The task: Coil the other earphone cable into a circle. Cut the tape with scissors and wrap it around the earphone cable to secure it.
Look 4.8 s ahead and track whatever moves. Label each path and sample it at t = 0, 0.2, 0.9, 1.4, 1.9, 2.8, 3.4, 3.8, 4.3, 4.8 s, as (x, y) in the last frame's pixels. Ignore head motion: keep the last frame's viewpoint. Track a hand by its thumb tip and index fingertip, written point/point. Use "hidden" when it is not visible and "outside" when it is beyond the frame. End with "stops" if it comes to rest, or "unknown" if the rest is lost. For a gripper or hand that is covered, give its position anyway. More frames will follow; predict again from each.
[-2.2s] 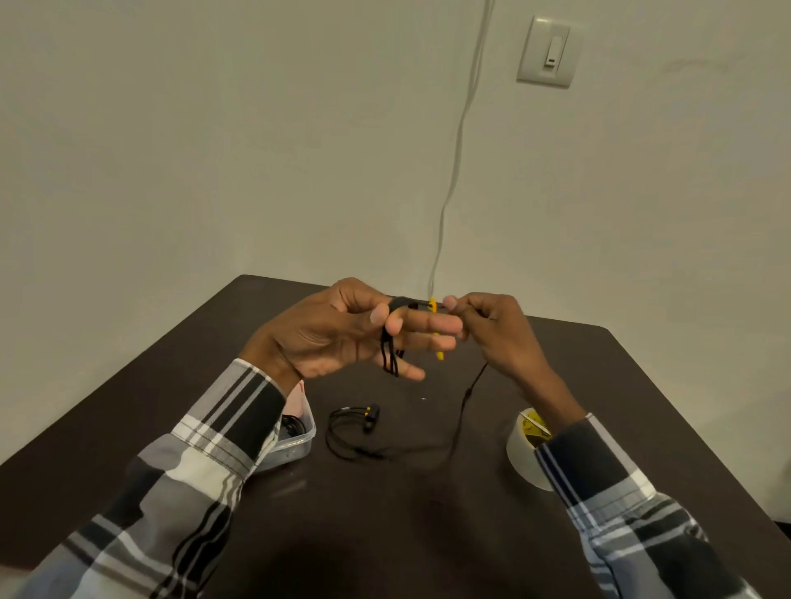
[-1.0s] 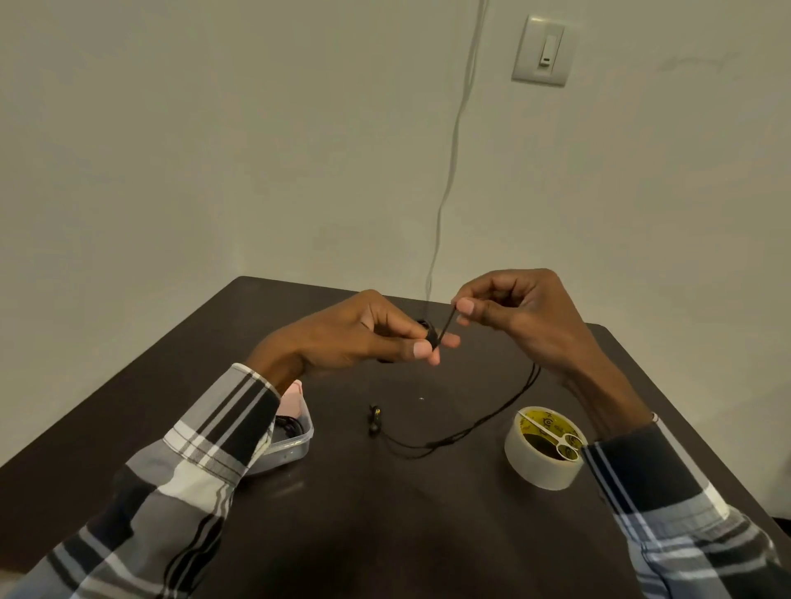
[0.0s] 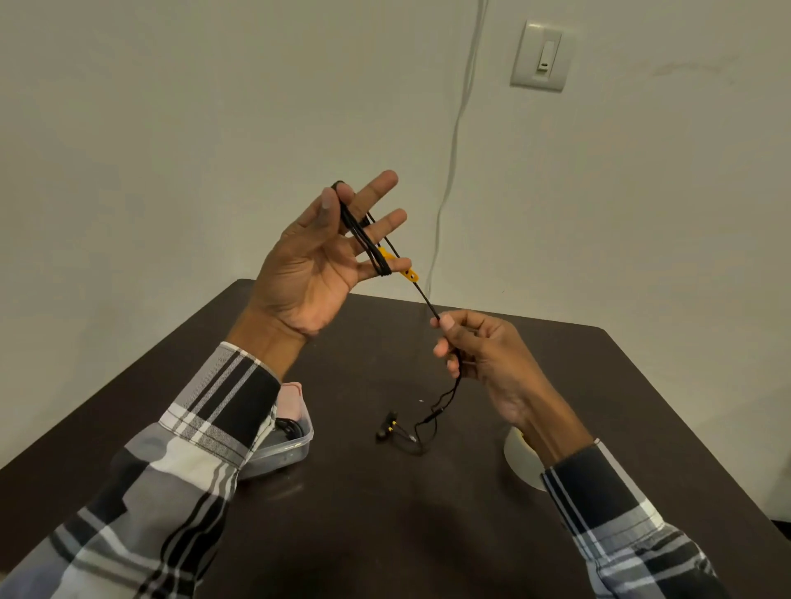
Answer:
black earphones with yellow strap: (365, 241) (353, 219) (380, 232) (392, 293) (421, 386) (390, 322) (407, 326) (414, 357) (422, 393) (440, 416)
left hand: (352, 195)/(368, 198) (328, 174)/(355, 174) (396, 248)/(406, 249) (403, 319)/(396, 337) (427, 370)/(442, 387) (399, 306)/(413, 301) (417, 346)/(427, 351) (423, 371)/(422, 393) (425, 358)/(437, 373) (439, 369)/(456, 377)
right hand: (441, 315)/(429, 325) (454, 299)/(441, 315) (450, 331)/(437, 353) (482, 311)/(480, 324) (455, 321)/(455, 318) (410, 395)/(403, 400) (425, 359)/(416, 357) (423, 370)/(426, 360) (512, 351)/(520, 356) (563, 445)/(555, 430)

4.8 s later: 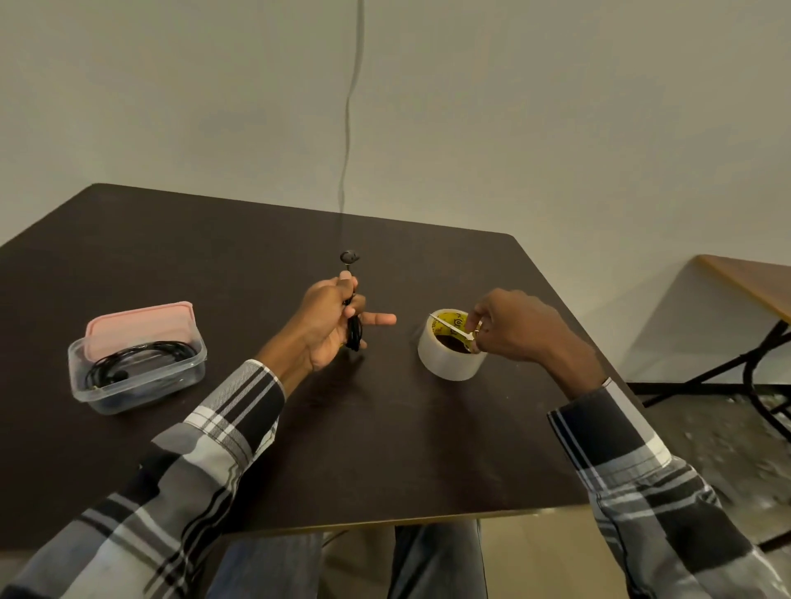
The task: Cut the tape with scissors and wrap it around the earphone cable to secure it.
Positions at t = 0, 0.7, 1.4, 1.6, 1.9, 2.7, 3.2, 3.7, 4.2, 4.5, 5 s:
black earphones with yellow strap: (353, 324) (351, 323) (343, 272) (338, 267) (339, 264) (338, 258) (333, 259) (345, 252) (337, 257) (341, 252) (354, 226)
roll of clear tape: (451, 346) (444, 350) (413, 319) (411, 319) (414, 321) (406, 326) (401, 328) (397, 333) (394, 339) (394, 340) (396, 333)
small metal scissors: (459, 331) (433, 320) (432, 297) (430, 298) (431, 300) (427, 301) (428, 308) (424, 310) (422, 317) (419, 317) (421, 305)
left hand: (351, 275)/(369, 283) (349, 268)/(352, 279) (393, 301)/(352, 282) (388, 300)/(347, 277) (386, 298)/(348, 276) (373, 283)/(346, 278) (384, 294)/(337, 275) (385, 304)/(350, 276) (372, 278)/(341, 274) (371, 303)/(342, 277) (377, 283)/(355, 254)
right hand: (471, 339)/(465, 327) (427, 350)/(442, 341) (419, 327)/(423, 323) (417, 327)/(419, 320) (416, 331)/(419, 323) (416, 335)/(416, 330) (416, 341)/(415, 332) (413, 343)/(410, 334) (411, 348)/(407, 337) (410, 349)/(407, 340) (409, 332)/(416, 335)

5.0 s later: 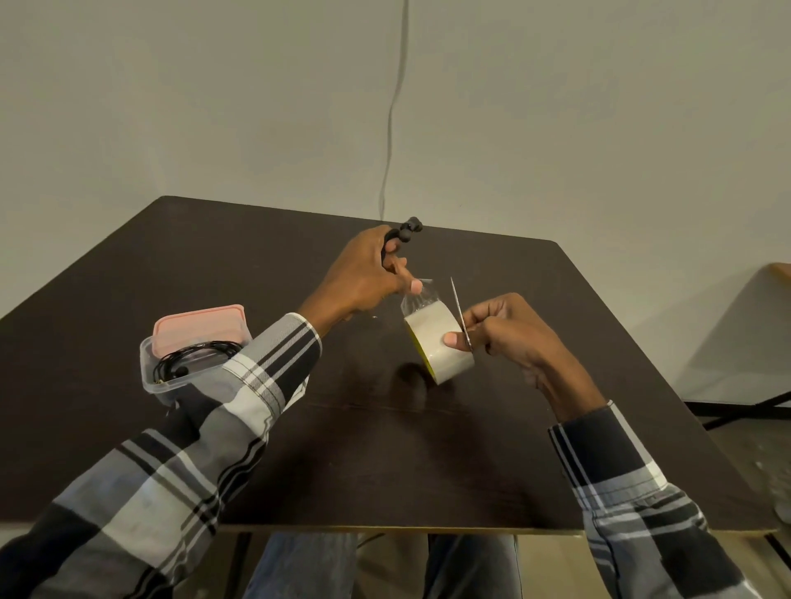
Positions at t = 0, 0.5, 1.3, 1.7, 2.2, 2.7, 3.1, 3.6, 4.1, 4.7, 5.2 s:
black earphones with yellow strap: (395, 235) (425, 212) (426, 214) (426, 213) (419, 211) (415, 213) (417, 214) (413, 215) (404, 215) stops
roll of clear tape: (439, 342) (423, 341) (412, 331) (412, 332) (409, 331) (401, 332) stops
small metal scissors: (461, 314) (462, 310) (473, 311) (468, 300) (465, 294) (473, 301) (463, 295) (460, 293) (471, 302) (462, 297) (457, 298)
left hand: (417, 290)/(396, 262) (429, 262)/(410, 231) (430, 259)/(409, 231) (434, 261)/(410, 232) (425, 257)/(402, 229) (423, 260)/(399, 232) (425, 259)/(400, 232) (421, 258)/(398, 234) (421, 263)/(389, 235) stops
right hand: (448, 340)/(455, 343) (442, 329)/(452, 331) (468, 333)/(486, 314) (461, 321)/(480, 300) (464, 319)/(484, 300) (473, 325)/(491, 305) (464, 319)/(482, 298) (463, 319)/(477, 296) (472, 327)/(489, 307) (461, 318)/(478, 301) (461, 322)/(475, 302)

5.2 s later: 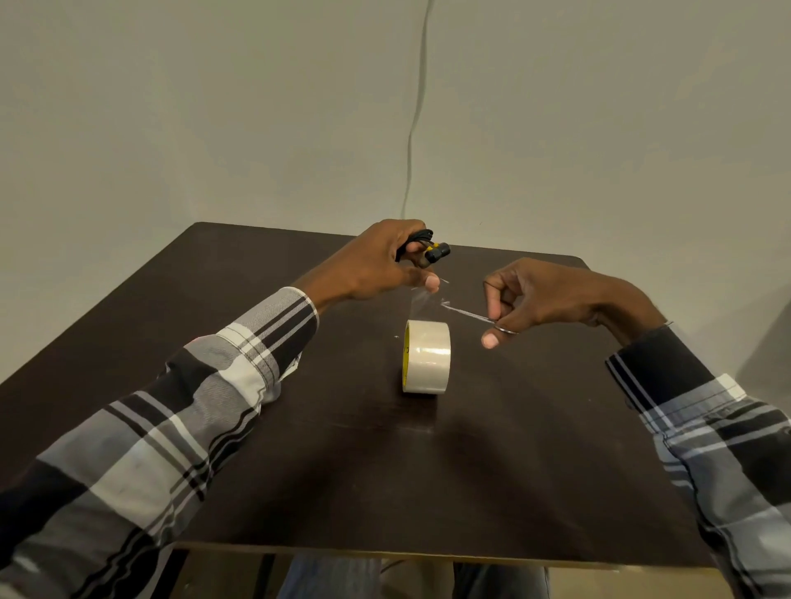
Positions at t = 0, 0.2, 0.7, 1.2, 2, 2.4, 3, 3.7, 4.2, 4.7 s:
black earphones with yellow strap: (421, 240) (419, 239) (424, 244) (421, 243) (421, 242) (404, 227) (393, 287) (412, 292) (419, 291) (438, 307)
roll of clear tape: (426, 357) (420, 357) (425, 360) (427, 359) (417, 357) (418, 360) (428, 348) (441, 343) (461, 351) (481, 360)
small metal scissors: (478, 319) (489, 320) (471, 313) (473, 314) (463, 312) (468, 320) (475, 316) (512, 280) (481, 339) (501, 346)
left hand: (439, 282)/(407, 260) (436, 281)/(404, 259) (443, 287)/(413, 262) (439, 281)/(407, 263) (442, 284)/(406, 261) (429, 269)/(395, 254) (422, 339)/(391, 300) (449, 348)/(408, 303) (462, 334)/(423, 303) (468, 339)/(440, 318)
right hand: (483, 343)/(497, 322) (493, 345)/(510, 325) (472, 340)/(486, 314) (475, 337)/(488, 316) (462, 334)/(477, 316) (472, 341)/(483, 326) (481, 334)/(483, 328) (507, 301)/(514, 294) (461, 361)/(487, 349) (491, 371)/(503, 364)

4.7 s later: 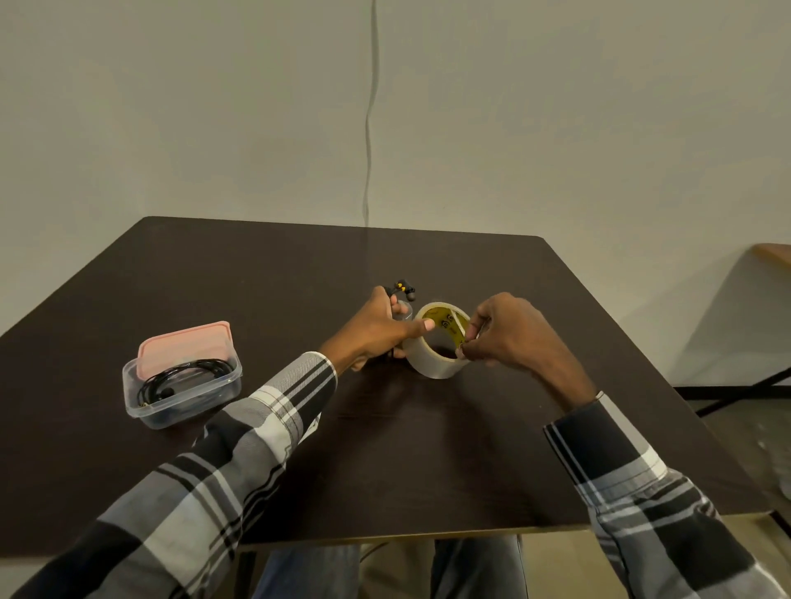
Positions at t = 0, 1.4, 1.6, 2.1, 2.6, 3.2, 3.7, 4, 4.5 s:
black earphones with yellow strap: (400, 291) (347, 291) (345, 293) (341, 298) (339, 309) (354, 308) (358, 307) (360, 306) (376, 314)
roll of clear tape: (439, 341) (409, 353) stops
small metal scissors: (461, 326) (439, 341) stops
left hand: (431, 322)/(403, 303) (363, 264)/(338, 273) (361, 266)/(335, 275) (362, 277)/(335, 282) (359, 272)/(350, 297) (353, 276)/(353, 290) (358, 271)/(357, 283) (366, 254)/(362, 286) (382, 258)/(399, 278)
right hand: (455, 352)/(466, 345) (416, 263)/(426, 283) (398, 265)/(408, 276) (398, 286)/(415, 267) (407, 263)/(419, 232) (370, 263)/(381, 234) (373, 273)/(385, 240) (372, 275)/(384, 239) (378, 270)/(387, 225)

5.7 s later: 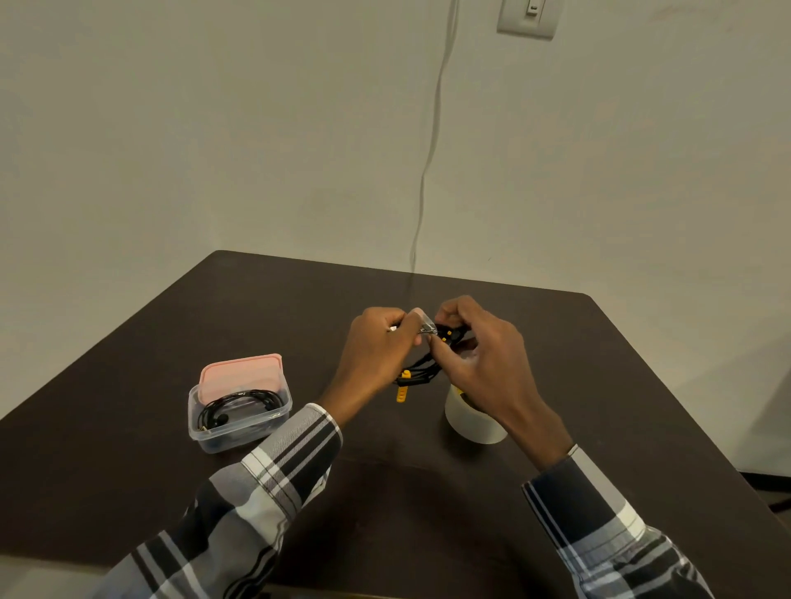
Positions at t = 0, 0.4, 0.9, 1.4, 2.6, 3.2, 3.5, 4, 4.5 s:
black earphones with yellow strap: (426, 356) (423, 355) (419, 360) (423, 362) (420, 373) (425, 369) (428, 371) (410, 358) (398, 342)
left hand: (419, 310)/(418, 347) (420, 301)/(415, 343) (413, 306)/(412, 344) (432, 333)/(422, 342) (422, 334)/(427, 357) (423, 330)/(433, 336) (437, 343)/(431, 350) (410, 321)/(415, 320) (372, 328)/(375, 323)
right hand: (430, 336)/(439, 323) (428, 331)/(440, 318) (428, 332)/(421, 317) (433, 341)/(425, 327) (424, 355)/(423, 348) (435, 330)/(426, 340) (435, 331)/(431, 344) (430, 338)/(421, 327) (426, 325)/(419, 306)

